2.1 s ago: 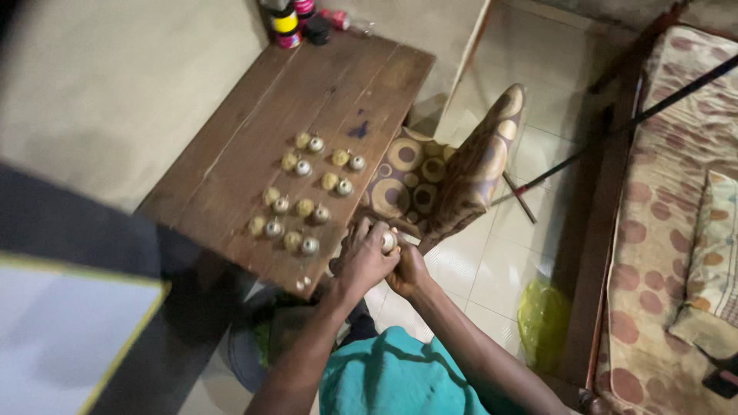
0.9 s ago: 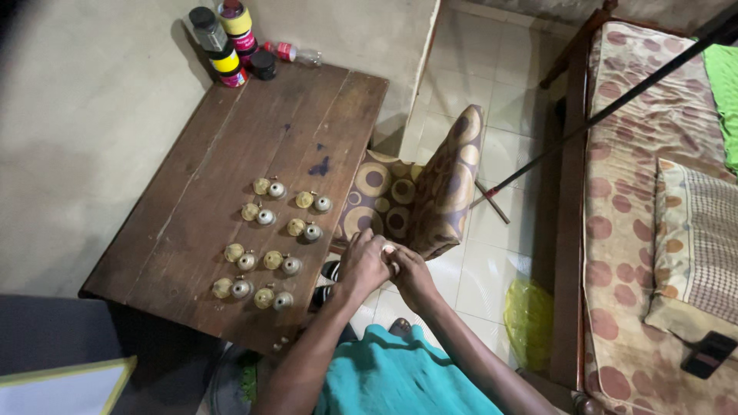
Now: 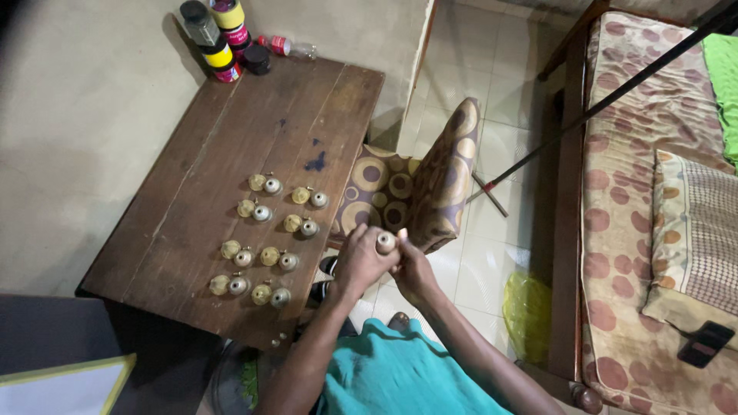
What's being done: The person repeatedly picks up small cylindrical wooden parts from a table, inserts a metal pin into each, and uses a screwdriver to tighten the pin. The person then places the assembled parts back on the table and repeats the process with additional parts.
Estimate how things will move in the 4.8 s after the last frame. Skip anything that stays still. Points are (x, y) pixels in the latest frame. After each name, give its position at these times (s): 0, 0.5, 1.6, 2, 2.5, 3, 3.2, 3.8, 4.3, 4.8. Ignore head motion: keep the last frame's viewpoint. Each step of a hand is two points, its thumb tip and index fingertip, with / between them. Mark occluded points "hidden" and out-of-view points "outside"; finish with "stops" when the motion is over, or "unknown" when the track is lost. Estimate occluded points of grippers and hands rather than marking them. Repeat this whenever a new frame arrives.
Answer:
tan round foot cap: hidden (318, 238) (270, 194) (255, 136) (273, 131) (260, 95) stops
silver metal foot cone: (385, 242) (323, 246) (276, 212) (261, 161) (264, 151) (266, 143) (271, 142) (284, 137) (289, 146) (296, 126)
small metal screw: hidden (352, 242) hidden hidden hidden hidden hidden (342, 204) (343, 200) (318, 165)
left hand: (394, 252)/(382, 240) (318, 233)/(335, 232) (301, 222)/(300, 211) (283, 172)/(274, 158) (280, 154)/(276, 146) (262, 139)/(269, 143) (278, 140)/(270, 131) (296, 162)/(290, 142) (303, 159)/(266, 144) (309, 141)/(275, 126)
right hand: (402, 232)/(383, 237) (361, 236)/(353, 242) (324, 217)/(320, 224) (330, 206)/(322, 202) (337, 198)/(332, 210) (342, 202)/(340, 207) (345, 201)/(342, 207) (353, 199)/(352, 204) (348, 195)/(348, 199) (352, 181)/(352, 186)

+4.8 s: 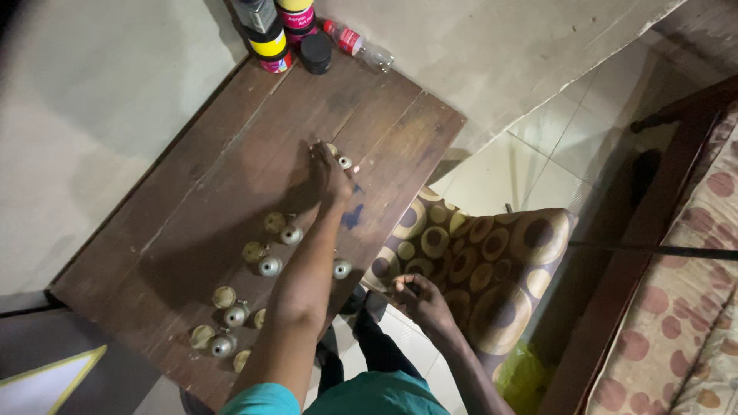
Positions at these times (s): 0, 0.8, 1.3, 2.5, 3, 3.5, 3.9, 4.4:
silver metal foot cone: (345, 163) (326, 148) (326, 148) (326, 148) hidden hidden hidden hidden
small metal screw: (358, 222) (335, 134) (350, 125) hidden hidden hidden hidden hidden
left hand: (353, 168)/(317, 141) (343, 236)/(330, 219) (349, 260)/(340, 240) outside outside outside outside outside
right hand: (396, 284)/(393, 283) (332, 130)/(336, 127) (355, 125)/(353, 126) outside outside outside outside outside

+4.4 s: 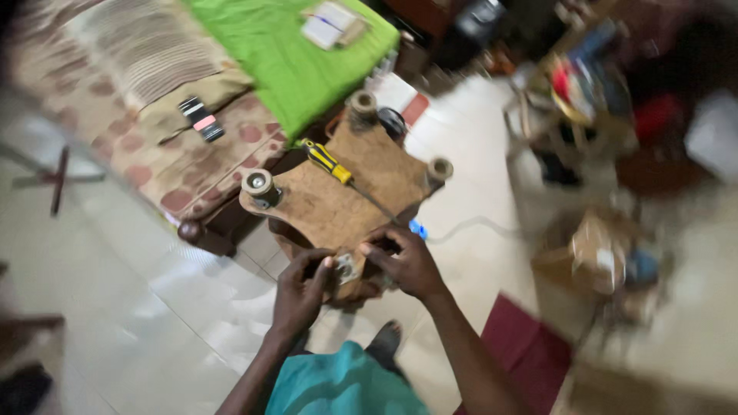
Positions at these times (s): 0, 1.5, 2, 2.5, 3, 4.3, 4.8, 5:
yellow and black screwdriver: (344, 176) (435, 123) (447, 118) (445, 124) (453, 126) (479, 124) (469, 124) (470, 123)
left hand: (330, 260)/(332, 255) (448, 172)/(443, 168) (464, 154)/(460, 143) (452, 164)/(448, 147) (451, 165)/(451, 149) (459, 160)/(451, 159) (456, 158)/(450, 156) (456, 160)/(451, 153)
right hand: (365, 251)/(369, 246) (446, 132)/(436, 116) (471, 127)/(459, 100) (470, 134)/(455, 116) (477, 137)/(462, 111) (502, 110)/(491, 77) (496, 112)/(492, 79) (501, 104)/(492, 80)

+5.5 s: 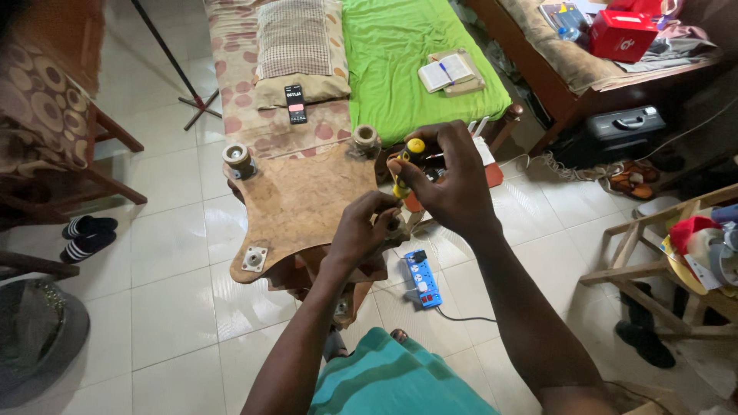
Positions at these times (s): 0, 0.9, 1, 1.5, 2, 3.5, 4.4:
tan round foot cap: (394, 224) (394, 224) (394, 224) (390, 219) (393, 220) (396, 219) (328, 220)
yellow and black screwdriver: (405, 178) (397, 177) (399, 176) (418, 179) (419, 175) (401, 175) (420, 168)
left hand: (394, 211)/(394, 203) (394, 215)/(397, 200) (393, 213)/(396, 202) (403, 232)/(397, 194) (406, 233)/(391, 204) (406, 233)/(393, 212) (345, 229)/(331, 221)
right hand: (392, 164)/(414, 138) (402, 167)/(397, 133) (404, 165)/(401, 125) (407, 169)/(413, 122) (392, 190)/(404, 164) (393, 197)/(398, 172) (421, 164)/(413, 163)

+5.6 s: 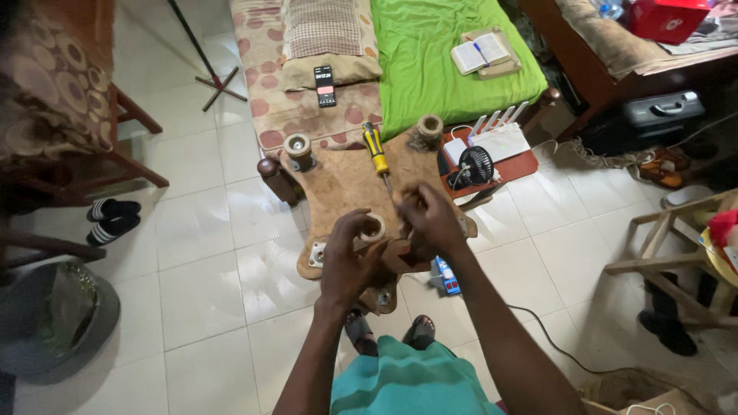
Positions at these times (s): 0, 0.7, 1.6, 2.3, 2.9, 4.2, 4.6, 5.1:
tan round foot cap: (371, 227) (309, 326) (73, 356) outside outside outside outside outside
left hand: (385, 240)/(367, 217) (331, 334)/(295, 305) (79, 369)/(45, 350) outside outside outside outside outside
right hand: (396, 199)/(401, 198) (325, 309)/(317, 307) (97, 340)/(97, 340) outside outside outside outside outside

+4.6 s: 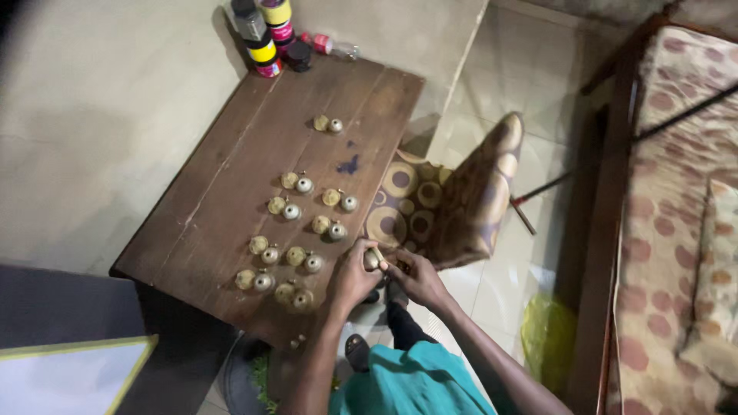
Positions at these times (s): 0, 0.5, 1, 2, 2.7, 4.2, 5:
tan round foot cap: (378, 258) (384, 182) (374, 160) (361, 151) (359, 145) stops
silver metal foot cone: (370, 261) (358, 218) hidden hidden (370, 149) stops
small metal screw: hidden hidden hidden hidden hidden (376, 126) (370, 141)
left hand: (383, 266)/(373, 244) (360, 200)/(360, 197) (380, 165)/(373, 151) (357, 150)/(345, 144) (383, 147)/(369, 140) (379, 164)/(359, 151) (391, 176)/(380, 173)
right hand: (383, 265)/(383, 261) (396, 179)/(402, 191) (399, 169)/(391, 173) (411, 177)/(405, 177) (419, 179)/(414, 180) (374, 129)/(377, 123) (374, 134)/(372, 134)

